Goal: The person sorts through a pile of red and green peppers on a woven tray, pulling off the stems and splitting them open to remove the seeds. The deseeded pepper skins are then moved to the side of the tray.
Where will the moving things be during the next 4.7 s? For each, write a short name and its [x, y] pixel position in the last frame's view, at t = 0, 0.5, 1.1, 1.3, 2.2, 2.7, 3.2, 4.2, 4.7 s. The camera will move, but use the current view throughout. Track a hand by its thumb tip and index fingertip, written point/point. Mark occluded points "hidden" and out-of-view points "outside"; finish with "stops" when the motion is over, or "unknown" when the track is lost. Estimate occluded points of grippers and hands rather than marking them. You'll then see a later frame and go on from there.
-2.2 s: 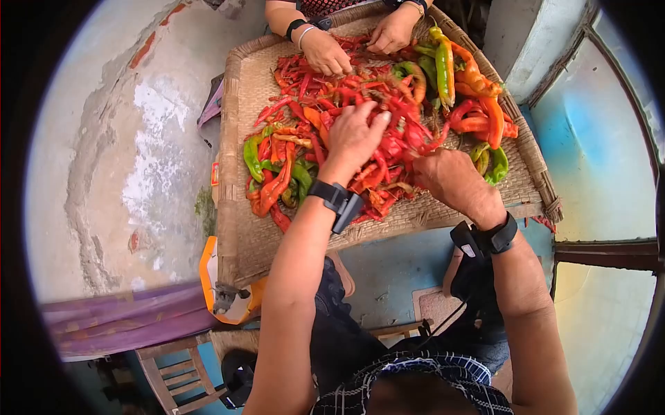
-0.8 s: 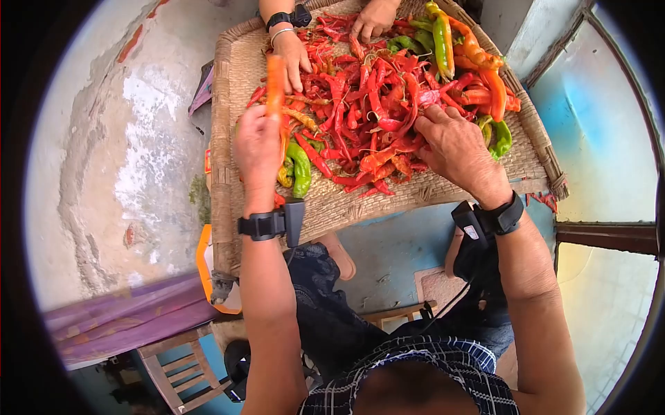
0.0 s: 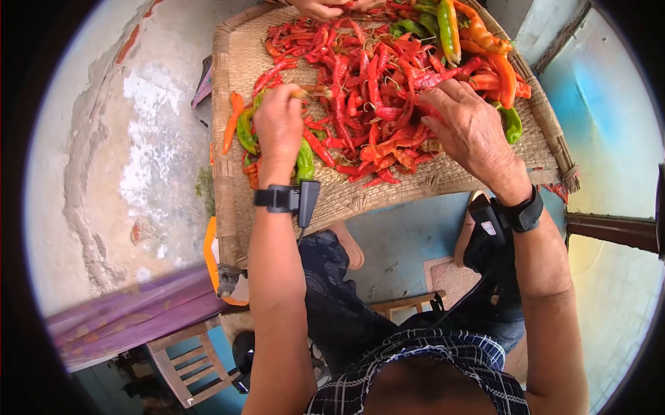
tapered red pepper: hidden hidden hidden hidden hidden hidden hidden [326, 109] [339, 69]
left hand: [294, 99]/[295, 94] [278, 75]/[259, 56] [262, 67]/[259, 68] [281, 58]/[274, 55] [267, 108]/[264, 102] [295, 115]/[296, 107] [290, 80]/[288, 76] [322, 117]/[316, 101] [318, 70]/[315, 63]
right hand: [433, 117]/[428, 99] [410, 116]/[408, 103] [408, 122]/[406, 112] [405, 119]/[398, 108] [394, 128]/[387, 114] [399, 140]/[390, 127] [396, 139]/[390, 127] [426, 150]/[418, 137] [421, 147]/[414, 135]

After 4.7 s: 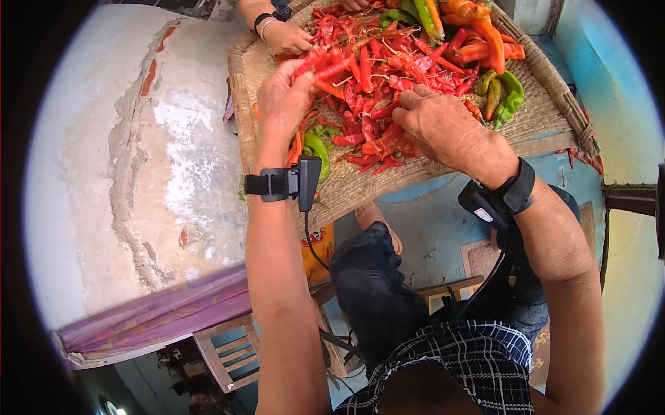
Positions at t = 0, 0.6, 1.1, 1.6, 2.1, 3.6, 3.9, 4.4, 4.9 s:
tapered red pepper: [330, 71] [336, 68] [298, 58] hidden hidden hidden hidden hidden hidden
long red pepper: hidden [377, 96] [377, 96] [384, 78] hidden hidden hidden hidden hidden
glossy red pepper: hidden hidden hidden hidden hidden hidden hidden [385, 108] [394, 74]
left hand: [310, 76]/[308, 70] [334, 80]/[337, 77] [306, 69]/[295, 60] [359, 93]/[355, 85] [336, 126]/[333, 117] [346, 100]/[342, 97] [358, 101]/[353, 94] [298, 76]/[270, 69] [351, 69]/[351, 67]
right hand: [417, 128]/[408, 118] [415, 112]/[420, 98] [434, 117]/[435, 106] [434, 78]/[442, 75] [425, 82]/[431, 79] [416, 97]/[416, 90] [421, 97]/[421, 92] [424, 100]/[422, 93] [444, 77]/[449, 74]

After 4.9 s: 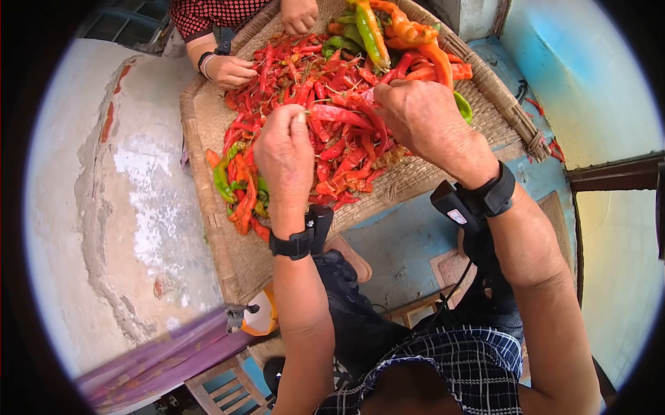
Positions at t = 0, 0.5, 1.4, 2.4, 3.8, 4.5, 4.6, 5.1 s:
left hand: [297, 114]/[297, 112] [300, 94]/[279, 69] [309, 102]/[299, 83] [259, 102]/[252, 100] [347, 141]/[342, 119] [309, 132]/[310, 128] [297, 133]/[297, 129] [274, 127]/[279, 127]
right hand: [389, 110]/[394, 106] [388, 112]/[395, 110] [393, 110]/[398, 109] [394, 109]/[400, 106] [376, 125]/[379, 112] [367, 157]/[365, 134] [364, 152]/[363, 135] [370, 125]/[376, 118]

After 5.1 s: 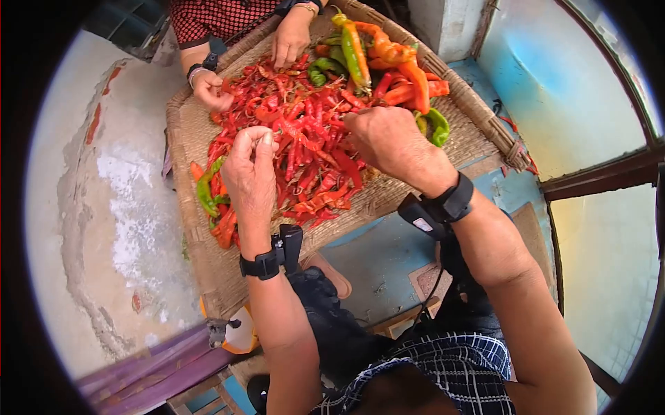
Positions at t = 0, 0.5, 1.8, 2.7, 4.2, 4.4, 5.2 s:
small red pepper: hidden hidden hidden hidden [264, 153] [251, 142] hidden
left hand: [265, 135]/[270, 136] [312, 133]/[313, 129] [259, 122]/[261, 116] [226, 130]/[224, 128] [261, 159]/[260, 149] [260, 143]/[262, 141] [296, 150]/[289, 151]
right hand: [356, 137]/[362, 131] [336, 148]/[339, 123] [346, 141]/[343, 119] [351, 141]/[360, 131] [354, 143]/[358, 138] stops

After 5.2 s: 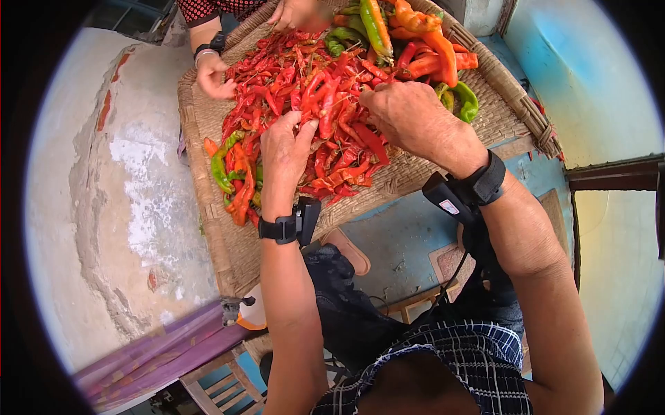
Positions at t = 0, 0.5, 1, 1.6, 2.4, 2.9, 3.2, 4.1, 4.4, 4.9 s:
small yellow-brown pepper: hidden [325, 137] [325, 137] [325, 137] [284, 183] [258, 196] hidden hidden hidden hidden
left hand: [313, 123]/[306, 124] [300, 128]/[296, 111] [273, 127]/[277, 127] [297, 125]/[284, 111] [273, 182]/[277, 171] [327, 129]/[313, 132] [318, 128]/[311, 131] [317, 109]/[301, 105] [308, 112]/[302, 107] [288, 111]/[277, 111]
right hand: [379, 113]/[381, 110] [378, 118]/[378, 115] [375, 122]/[374, 118] [378, 122]/[375, 117] [379, 125]/[377, 121] [372, 125]/[373, 121] [378, 122]/[376, 120] [367, 127]/[369, 119] [365, 130]/[362, 118] [368, 127]/[361, 115]

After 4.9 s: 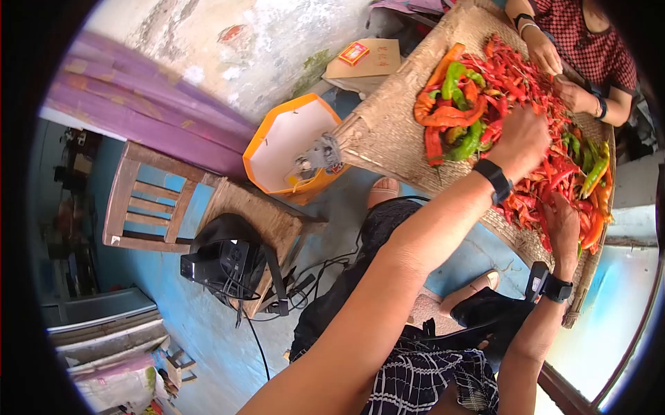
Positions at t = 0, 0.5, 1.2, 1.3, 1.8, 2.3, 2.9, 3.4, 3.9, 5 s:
left hand: [545, 144]/[537, 130] [540, 169]/[538, 168] [549, 184]/[561, 168] [552, 172]/[559, 159] [567, 165]/[556, 157] [556, 140]/[552, 147] [534, 169]/[535, 163] [556, 174]/[553, 162] [568, 193]/[562, 186] [537, 177]/[535, 170]
right hand: [547, 207]/[550, 197] [548, 200]/[550, 191] [546, 195]/[556, 186] [550, 194]/[560, 186] [562, 202]/[569, 186] [555, 205]/[561, 196] [548, 194]/[547, 184] [564, 182]/[563, 171] [570, 193]/[571, 177] [548, 212]/[550, 211]

